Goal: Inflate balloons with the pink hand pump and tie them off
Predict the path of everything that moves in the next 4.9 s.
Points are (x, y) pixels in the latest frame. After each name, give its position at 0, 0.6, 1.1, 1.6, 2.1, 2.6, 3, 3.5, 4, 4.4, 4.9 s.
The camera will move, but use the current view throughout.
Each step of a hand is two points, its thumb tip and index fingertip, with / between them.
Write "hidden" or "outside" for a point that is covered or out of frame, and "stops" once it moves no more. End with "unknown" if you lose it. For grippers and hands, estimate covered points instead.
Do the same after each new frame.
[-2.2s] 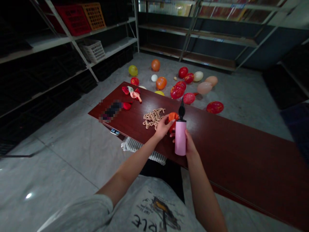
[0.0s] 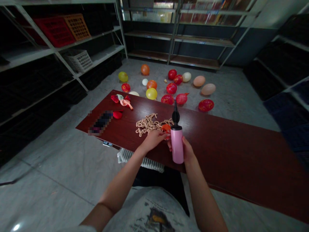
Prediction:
orange balloon: (166, 128) (145, 117) (137, 116) (139, 117) (142, 118) (151, 117) (150, 105) (137, 108) (134, 112) (141, 110) (130, 107)
pink hand pump: (177, 144) (174, 150) (173, 151) (173, 151) (173, 151) (173, 149) (171, 119) (174, 118) (180, 119) (170, 120) (172, 118)
left hand: (170, 133)/(166, 141) (142, 116)/(143, 113) (141, 115)/(142, 113) (145, 115)/(147, 115) (151, 119)/(153, 118) (156, 118)/(160, 118) (156, 95)/(162, 101) (143, 98)/(145, 98) (135, 97)/(139, 104) (149, 101)/(150, 110) (139, 96)/(142, 105)
right hand: (182, 136)/(168, 135) (176, 140)/(161, 142) (169, 140)/(161, 141) (169, 139)/(161, 143) (170, 139)/(162, 141) (172, 137)/(163, 139) (168, 126)/(172, 115) (174, 122)/(178, 117) (177, 122)/(183, 115) (169, 124)/(175, 118) (170, 122)/(177, 114)

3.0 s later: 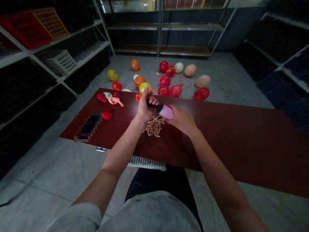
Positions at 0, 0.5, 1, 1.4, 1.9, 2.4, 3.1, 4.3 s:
orange balloon: (139, 98) (123, 104) (119, 107) (125, 101) (114, 100) (104, 103) (118, 100) (121, 98)
pink hand pump: (167, 112) (170, 110) (176, 110) (166, 113) (168, 110) (175, 110) (164, 112) (164, 114)
left hand: (146, 86)/(153, 93) (133, 93)/(134, 92) (122, 92)/(128, 100) (139, 95)/(142, 105) (127, 91)/(132, 100) (122, 92)/(127, 99) (135, 92)/(138, 103) (136, 94)/(140, 105)
right hand: (165, 120)/(168, 108) (171, 114)/(174, 108) (174, 114)/(180, 106) (166, 118)/(171, 110) (167, 115)/(173, 106) (172, 114)/(179, 104) (163, 118)/(169, 108) (162, 120)/(169, 111)

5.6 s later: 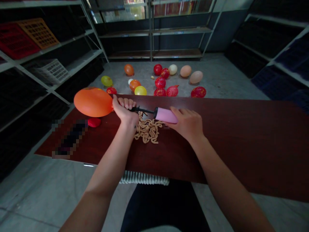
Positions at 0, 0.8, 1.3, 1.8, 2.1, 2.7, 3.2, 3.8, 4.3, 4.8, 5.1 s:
orange balloon: (94, 102) (86, 108) (78, 110) (100, 105) (95, 105) (84, 110) (94, 105) (92, 103) (80, 111) (99, 105) (95, 99)
pink hand pump: (167, 115) (167, 112) (173, 109) (161, 117) (158, 114) (173, 109) (168, 113) (161, 114) (174, 108) (159, 114) (161, 113)
left hand: (114, 94)/(121, 107) (108, 95)/(114, 103) (98, 94)/(109, 103) (122, 95)/(133, 106) (113, 93)/(126, 104) (102, 93)/(110, 103) (113, 95)/(120, 106) (114, 94)/(125, 105) (100, 95)/(108, 103) (118, 92)/(129, 107) (123, 94)/(126, 106)
right hand: (165, 121)/(171, 108) (164, 118)/(172, 105) (171, 115)/(178, 102) (159, 123)/(166, 111) (157, 121)/(164, 107) (171, 116)/(177, 102) (166, 120)/(172, 105) (159, 121)/(166, 107) (172, 113)/(179, 102) (158, 122)/(165, 108) (160, 120)/(166, 107)

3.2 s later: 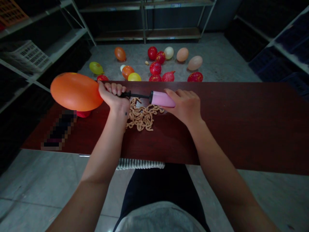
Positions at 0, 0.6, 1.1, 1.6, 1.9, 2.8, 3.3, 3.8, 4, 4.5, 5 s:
orange balloon: (77, 92) (75, 89) (61, 99) (83, 91) (77, 85) (65, 90) (67, 86) (45, 94) (51, 108) (46, 117) (22, 140)
pink hand pump: (163, 99) (155, 100) (169, 93) (153, 101) (155, 99) (159, 97) (156, 97) (180, 91) (182, 94) (167, 118) (192, 126)
left hand: (100, 80)/(109, 92) (101, 79)/(114, 91) (83, 80)/(95, 89) (105, 76)/(119, 93) (111, 78)/(115, 92) (102, 79)/(107, 91) (102, 76)/(113, 90) (89, 74)/(102, 82) (95, 84)/(110, 94) (96, 97)/(109, 107) (74, 102)/(88, 117)
right hand: (161, 106)/(167, 90) (153, 108)/(160, 92) (167, 98)/(174, 86) (153, 108)/(159, 94) (154, 107)/(161, 92) (159, 104)/(164, 87) (157, 103)/(162, 91) (183, 96)/(186, 82) (182, 100)/(185, 86) (171, 123)/(176, 110) (194, 132)/(202, 118)

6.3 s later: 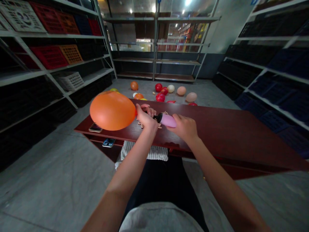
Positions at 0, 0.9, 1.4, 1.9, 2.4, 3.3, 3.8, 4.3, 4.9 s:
orange balloon: (113, 111) (107, 105) (113, 103) (102, 84) (127, 91) (126, 82) (114, 85) (105, 82) (121, 91)
left hand: (137, 104)/(146, 108) (131, 100)/(140, 101) (135, 99)/(140, 109) (129, 88)/(136, 98) (151, 96)/(157, 105) (147, 91)/(154, 102) (140, 92)/(146, 100) (136, 84)/(142, 95) (145, 96)/(150, 105)

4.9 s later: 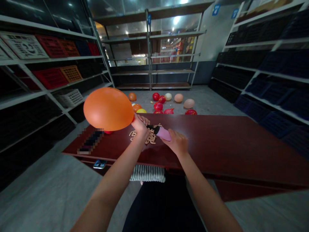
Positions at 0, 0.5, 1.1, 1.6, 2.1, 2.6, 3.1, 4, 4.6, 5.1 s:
orange balloon: (109, 110) (84, 114) (117, 113) (88, 112) (89, 115) (113, 107) (80, 118) (115, 105) (79, 106) (106, 102)
left hand: (134, 111)/(140, 121) (117, 108)/(120, 115) (141, 111)/(148, 122) (122, 112)/(125, 119) (121, 108)/(126, 117) (143, 111)/(149, 120) (118, 112)/(122, 121) (140, 110)/(147, 119) (112, 107)/(117, 116) (129, 98)/(134, 110)

